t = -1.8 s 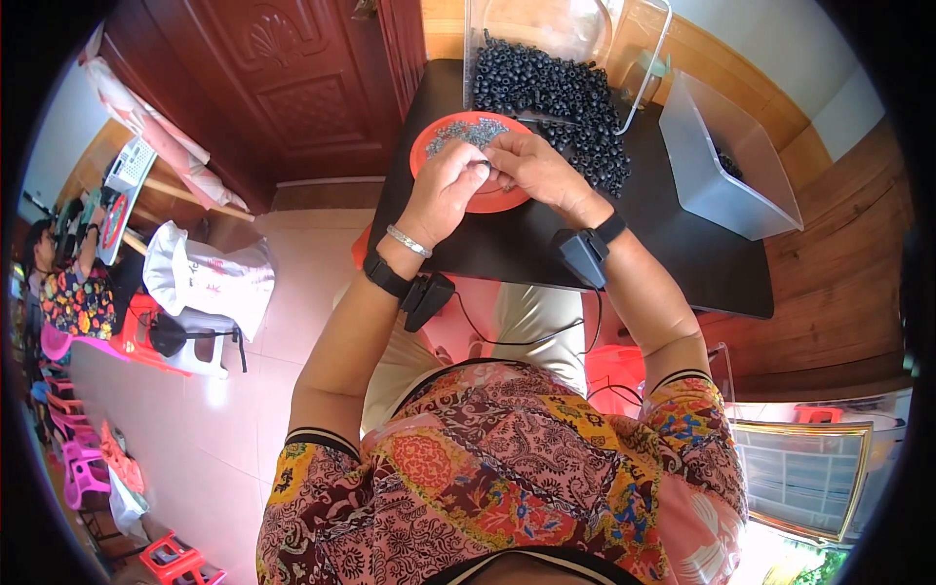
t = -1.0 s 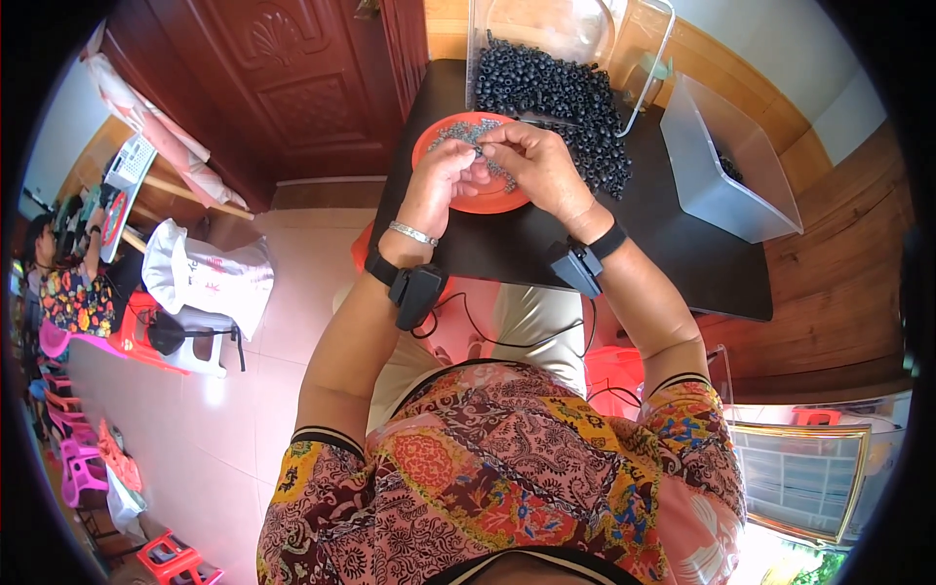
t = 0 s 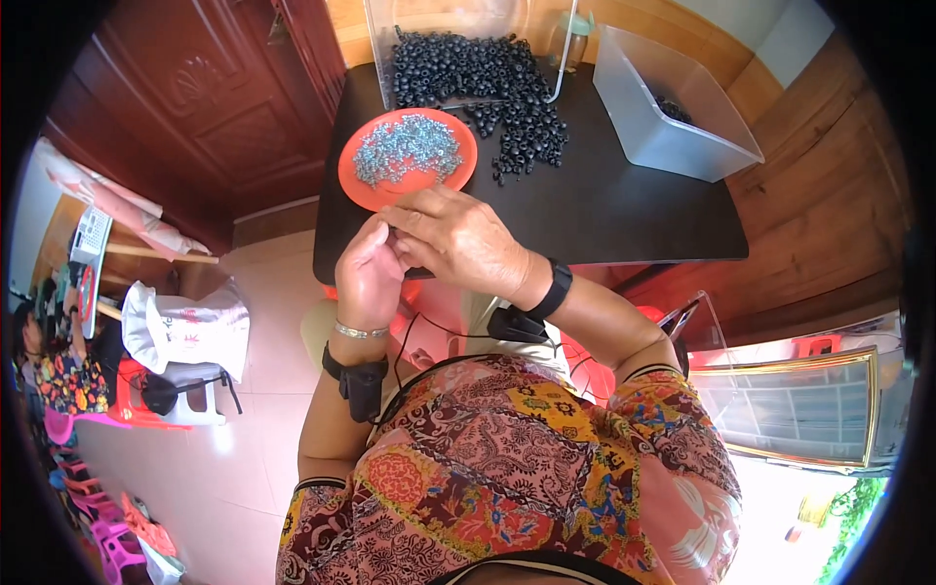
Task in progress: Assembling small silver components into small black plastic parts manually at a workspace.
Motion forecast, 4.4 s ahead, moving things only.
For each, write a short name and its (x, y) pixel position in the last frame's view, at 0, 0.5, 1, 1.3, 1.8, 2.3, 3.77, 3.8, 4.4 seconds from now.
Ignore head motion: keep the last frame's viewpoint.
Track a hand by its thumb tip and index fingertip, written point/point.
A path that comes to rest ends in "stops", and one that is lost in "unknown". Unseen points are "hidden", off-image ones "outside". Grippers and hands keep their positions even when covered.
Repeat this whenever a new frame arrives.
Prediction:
small black plastic housing: (386, 203) (380, 230) (384, 234) (401, 236) (412, 244) (414, 247) (412, 251) (413, 251) (421, 253)
small black plastic cap: hidden hidden (533, 161) (494, 171) (431, 212) (419, 233) (414, 245) (414, 245) (425, 251)
small silver metal component: (386, 200) (380, 229) (384, 234) (401, 236) (412, 244) (414, 247) hidden hidden hidden
left hand: (379, 218)/(405, 207) (363, 231)/(386, 235) (369, 234)/(392, 240) (383, 235)/(408, 244) (394, 242)/(421, 252) (397, 247)/(425, 254) (389, 246)/(422, 251) (389, 246)/(423, 251) (400, 251)/(427, 251)
right hand: (409, 240)/(395, 212) (544, 153)/(539, 148) (543, 163)/(535, 159) (501, 167)/(491, 166) (441, 210)/(426, 201) (432, 234)/(419, 228) (425, 256)/(411, 238) (426, 258)/(412, 238) (430, 270)/(425, 243)

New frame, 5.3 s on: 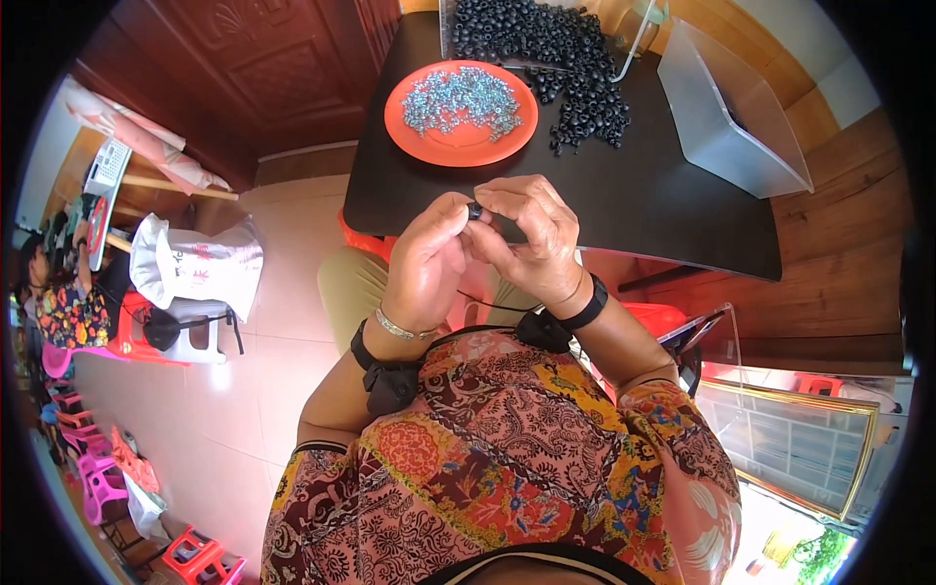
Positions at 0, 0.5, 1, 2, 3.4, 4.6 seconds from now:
right hand: (474, 224)/(484, 199) (472, 226)/(482, 201) (476, 231)/(482, 199) (491, 204)/(477, 203) (475, 234)/(481, 203) (476, 222)/(475, 198)

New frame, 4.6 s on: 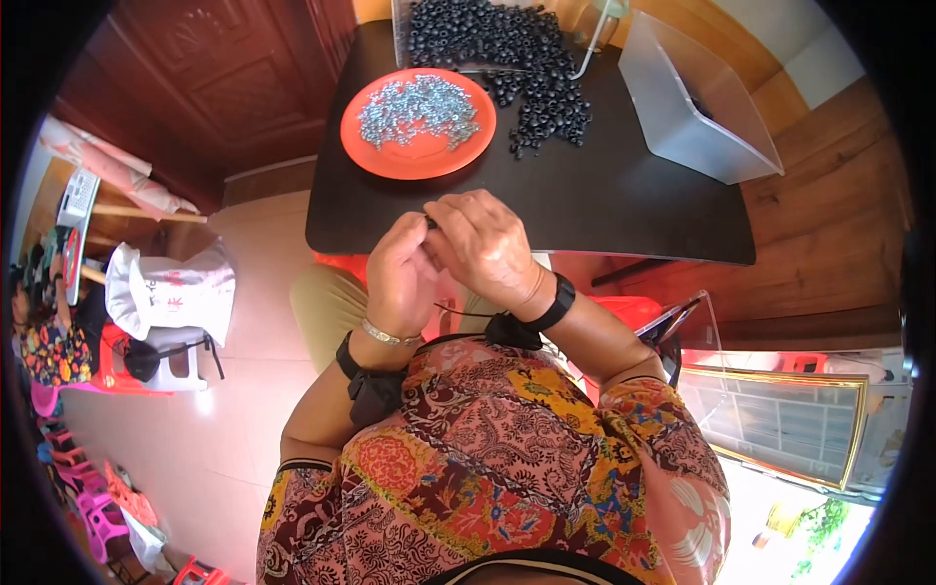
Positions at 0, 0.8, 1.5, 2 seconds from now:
right hand: (440, 233)/(436, 209) (673, 53)/(677, 35) (539, 120)/(536, 111) (540, 117)/(531, 107)

